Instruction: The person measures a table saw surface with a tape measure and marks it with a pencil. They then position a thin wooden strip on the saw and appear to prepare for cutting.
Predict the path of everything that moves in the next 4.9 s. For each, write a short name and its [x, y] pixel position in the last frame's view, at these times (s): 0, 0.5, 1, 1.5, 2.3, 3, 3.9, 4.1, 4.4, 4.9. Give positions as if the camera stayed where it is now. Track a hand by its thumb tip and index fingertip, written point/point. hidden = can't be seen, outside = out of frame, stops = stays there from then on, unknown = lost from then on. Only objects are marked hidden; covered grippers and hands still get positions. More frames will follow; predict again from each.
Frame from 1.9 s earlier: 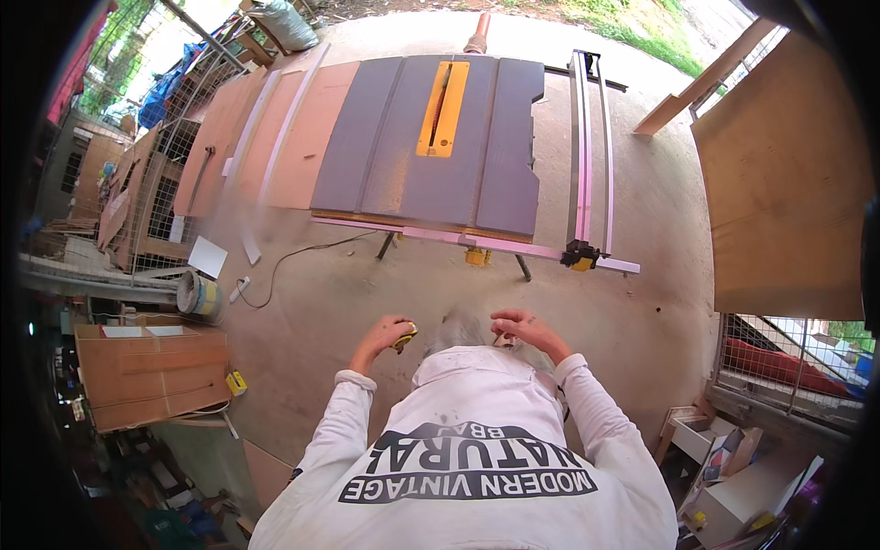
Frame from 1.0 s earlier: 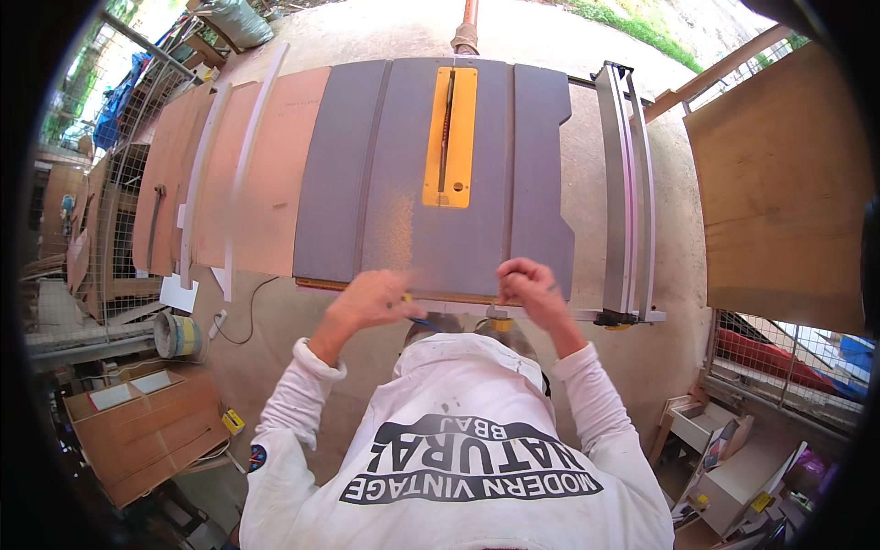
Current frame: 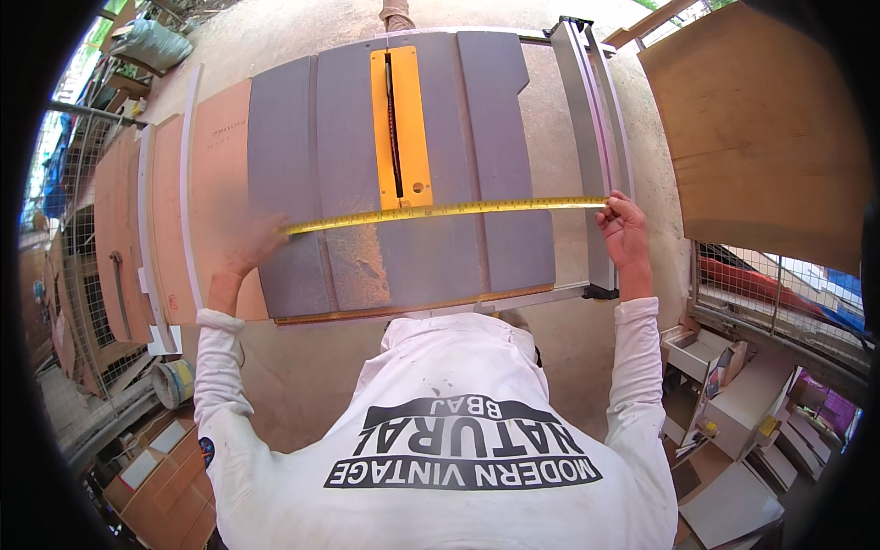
yellow tape measure: [433, 212] [422, 187] [424, 183] [439, 170] [406, 148] [385, 141] [429, 175] [433, 183] [429, 173] [408, 182]
left hand: [282, 237]/[281, 218] [295, 208]/[295, 196] [305, 206]/[303, 194] [295, 199]/[297, 185] [285, 196]/[287, 184] [299, 175]/[297, 166] [314, 186]/[311, 184] [308, 192]/[305, 190] [303, 197]/[298, 190] [271, 217]/[272, 206]
right hand: [610, 200]/[610, 192] [557, 171]/[549, 174] [563, 175]/[554, 178] [552, 327]/[545, 325] [535, 238]/[516, 231] [368, 302]/[369, 293] [480, 298]/[517, 291] [481, 298]/[515, 290] [475, 303]/[501, 292] [588, 319]/[593, 313]

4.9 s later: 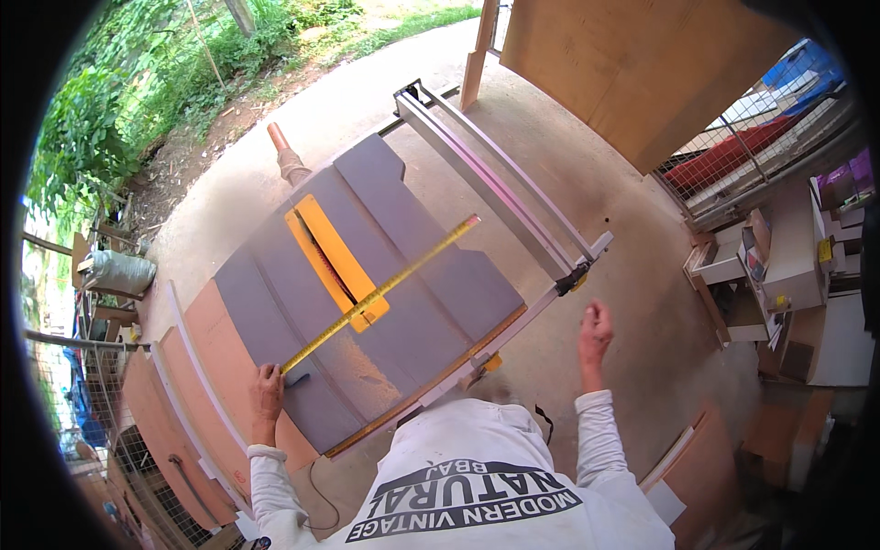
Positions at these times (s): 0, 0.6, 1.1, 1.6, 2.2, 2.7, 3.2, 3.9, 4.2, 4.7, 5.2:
yellow tape measure: [374, 296] [337, 236] [303, 226] [304, 221] [404, 291] [395, 281] [386, 285] [385, 289] [385, 285] [389, 273] [387, 274]
aluminium table saw rip fence: [498, 181] [494, 165] [475, 176] [489, 175] [499, 179] [499, 179] [499, 179] [503, 171] [503, 168] [513, 162] [511, 160]
left hand: [283, 374]/[279, 366] [283, 357]/[279, 350] [277, 359]/[272, 353] [276, 357]/[271, 350] [313, 367]/[307, 359] [311, 357]/[304, 354] [308, 350]/[304, 348] [308, 346]/[305, 339] [310, 348]/[307, 340] [322, 335]/[316, 327] [323, 333]/[321, 314]
right hand: [584, 311]/[586, 303] [557, 206]/[564, 202] [498, 273]/[501, 255] [481, 230]/[476, 226] [547, 355]/[543, 350] [537, 384]/[538, 374] [496, 370]/[509, 349] [512, 378]/[511, 364] [508, 368]/[516, 358] [526, 354]/[513, 365] [517, 360]/[521, 355]

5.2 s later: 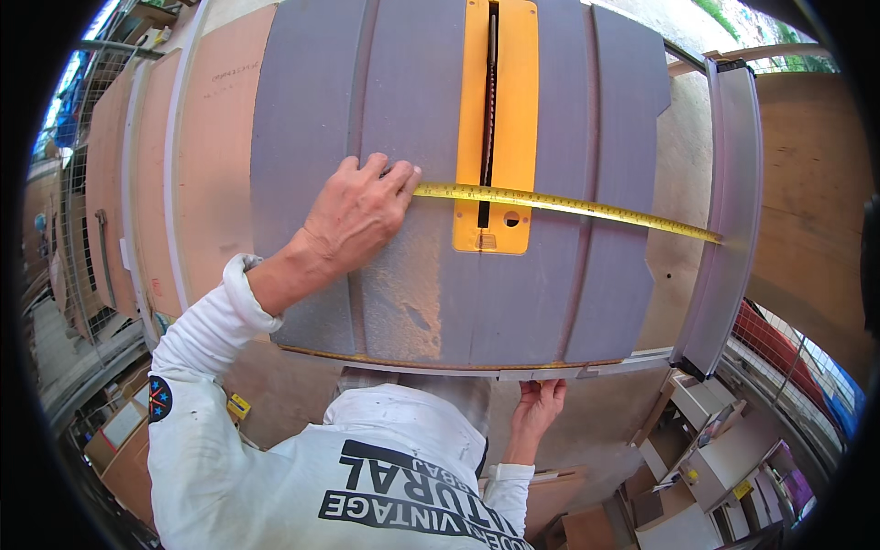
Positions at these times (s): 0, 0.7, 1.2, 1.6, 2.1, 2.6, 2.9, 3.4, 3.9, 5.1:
yellow tape measure: [550, 202] [555, 197] [555, 197] [558, 192] [566, 204] [581, 208] [579, 199] [568, 193] stops
left hand: [389, 196]/[407, 167] [397, 201]/[423, 175] [400, 202]/[424, 175] [405, 201]/[426, 174] [399, 200]/[428, 173] [384, 189]/[416, 163] [385, 186]/[417, 161] [394, 182]/[427, 157] [397, 183]/[426, 158] [406, 176]/[431, 156]
right hand: [557, 376]/[557, 367] [551, 379]/[556, 369] [551, 380]/[554, 369] [556, 380]/[555, 368] [554, 382]/[549, 369] [541, 376]/[537, 363] [541, 376]/[537, 363] [552, 379]/[548, 367] stops

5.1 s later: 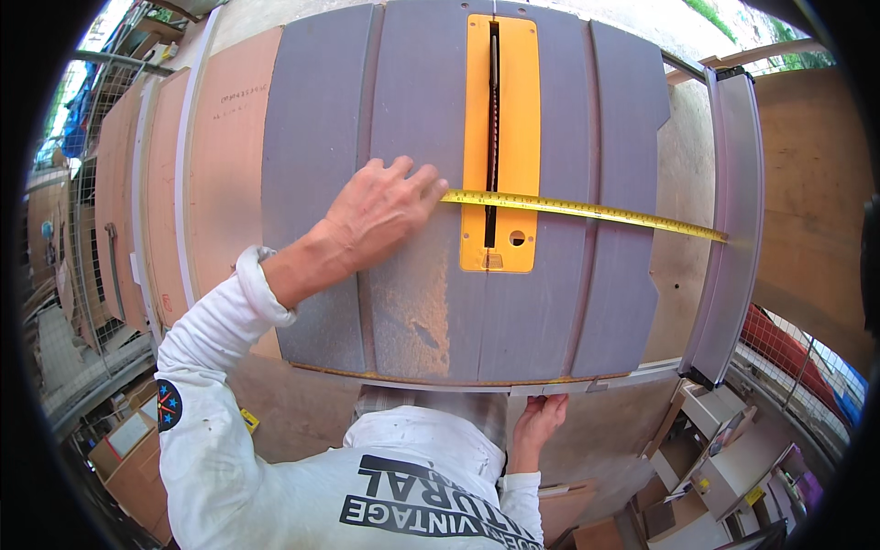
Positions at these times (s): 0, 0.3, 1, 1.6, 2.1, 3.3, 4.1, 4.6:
right hand: [563, 393]/[560, 380] [567, 391]/[560, 378] [566, 392]/[561, 379] [567, 392]/[562, 379] [566, 392]/[560, 381] [534, 393]/[542, 381] [541, 392]/[542, 393] [542, 385]/[544, 384]

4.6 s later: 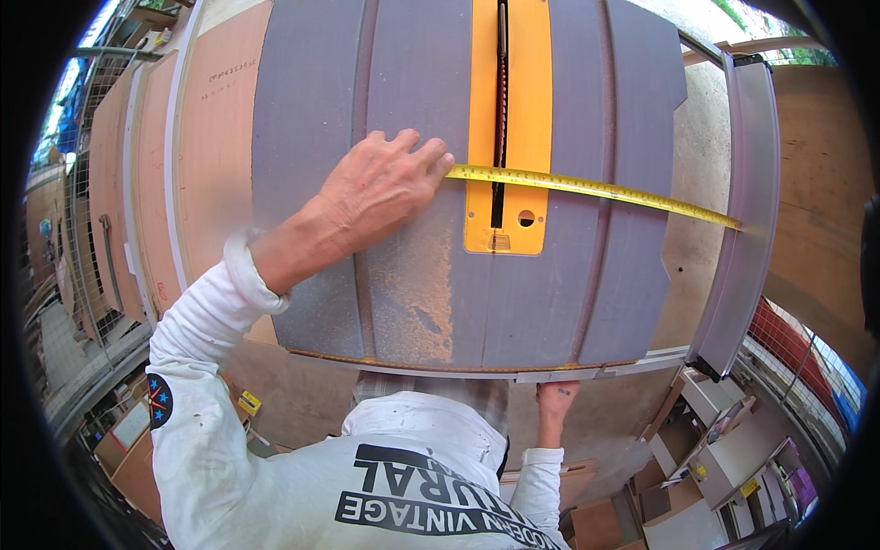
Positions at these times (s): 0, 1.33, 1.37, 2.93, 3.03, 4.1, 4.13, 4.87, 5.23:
yellow tape measure: [577, 187] [577, 191] [577, 191] [597, 192] [599, 193] [598, 180] [608, 174] stops
left hand: [414, 177]/[438, 152] [416, 182]/[440, 156] [416, 182]/[440, 156] [417, 176]/[442, 156] [418, 174]/[443, 156] [404, 163]/[429, 149] [408, 159]/[433, 145] [406, 157]/[436, 139] [400, 160]/[432, 141]
right hand: [546, 368]/[548, 367] [548, 371]/[550, 371] [548, 370]/[550, 371] [543, 362]/[540, 367] [542, 361]/[540, 365] [532, 344]/[533, 346] [534, 343]/[534, 344] [643, 341]/[631, 343] [718, 210]/[685, 205]

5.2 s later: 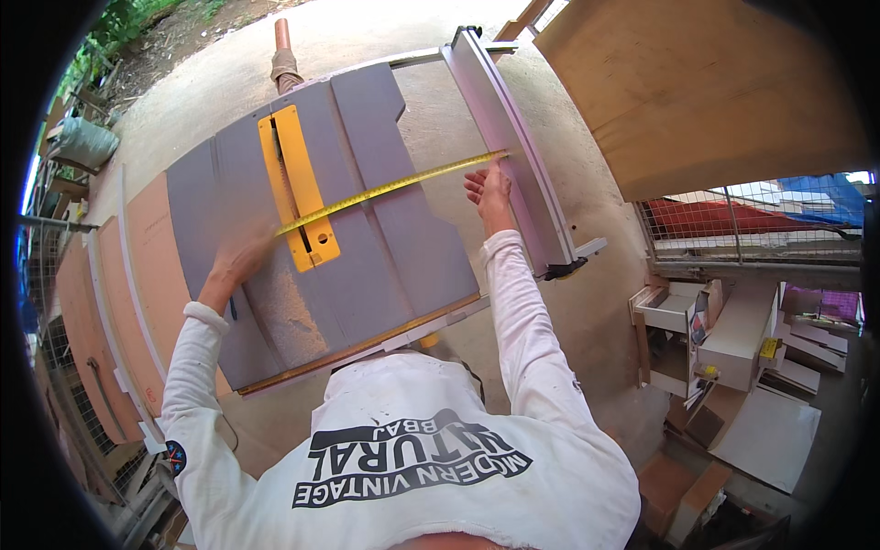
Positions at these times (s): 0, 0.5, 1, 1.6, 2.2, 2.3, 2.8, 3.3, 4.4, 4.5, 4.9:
yellow tape measure: [382, 190] [377, 192] [366, 202] [334, 211] [333, 210] [333, 210] [345, 207] [340, 208] [344, 206] stops
right hand: [497, 156]/[475, 171] [501, 148]/[478, 159] [402, 235]/[400, 220] [368, 217]/[356, 205] [373, 211]/[361, 201] [386, 227]/[373, 215] [454, 371]/[461, 359] [439, 356]/[446, 351] [444, 352]/[446, 358] [443, 351]/[445, 357] [437, 356]/[440, 351]

